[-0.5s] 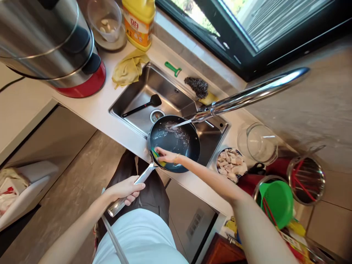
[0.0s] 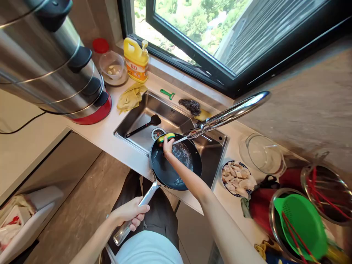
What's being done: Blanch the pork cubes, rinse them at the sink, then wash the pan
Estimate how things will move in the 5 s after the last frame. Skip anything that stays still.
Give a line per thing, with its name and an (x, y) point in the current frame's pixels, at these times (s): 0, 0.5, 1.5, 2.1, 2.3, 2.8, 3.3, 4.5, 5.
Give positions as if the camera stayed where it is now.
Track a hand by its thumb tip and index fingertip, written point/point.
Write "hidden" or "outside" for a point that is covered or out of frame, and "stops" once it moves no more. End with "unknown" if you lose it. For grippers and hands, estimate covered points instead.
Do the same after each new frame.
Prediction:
black frying pan with steel handle: (175, 161) (177, 162) (178, 163) (185, 155) (184, 143) (168, 129) (164, 121) (69, 57) (133, 172)
yellow and green sponge: (167, 138) (180, 170) (193, 146) (194, 135) (192, 133) (179, 151) stops
chrome faucet lever: (207, 137) (207, 137) (207, 137) (212, 134) (214, 135) (214, 136) (214, 136) hidden hidden
left hand: (153, 206)/(144, 206) (153, 205)/(145, 206) (155, 207)/(146, 207) (163, 188)/(148, 184) (164, 179)/(151, 175) (149, 167)/(145, 167) (123, 180)/(122, 168) (84, 201)/(94, 186) (74, 243)/(84, 217)
right hand: (161, 138)/(163, 138) (181, 171)/(179, 166) (193, 147)/(191, 144) (205, 141)/(206, 134) (207, 141)/(208, 135) (154, 151)/(142, 161) (133, 166)/(118, 170) (51, 208)/(56, 202) unknown

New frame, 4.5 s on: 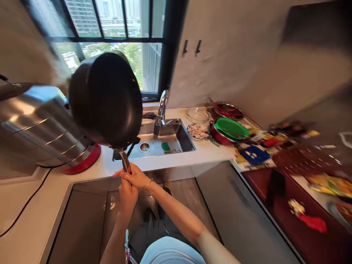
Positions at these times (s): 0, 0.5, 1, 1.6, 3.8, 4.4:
black frying pan with steel handle: (106, 101) (144, 125) outside hidden hidden hidden
left hand: (130, 180)/(129, 170) (141, 200)/(136, 186) outside unknown

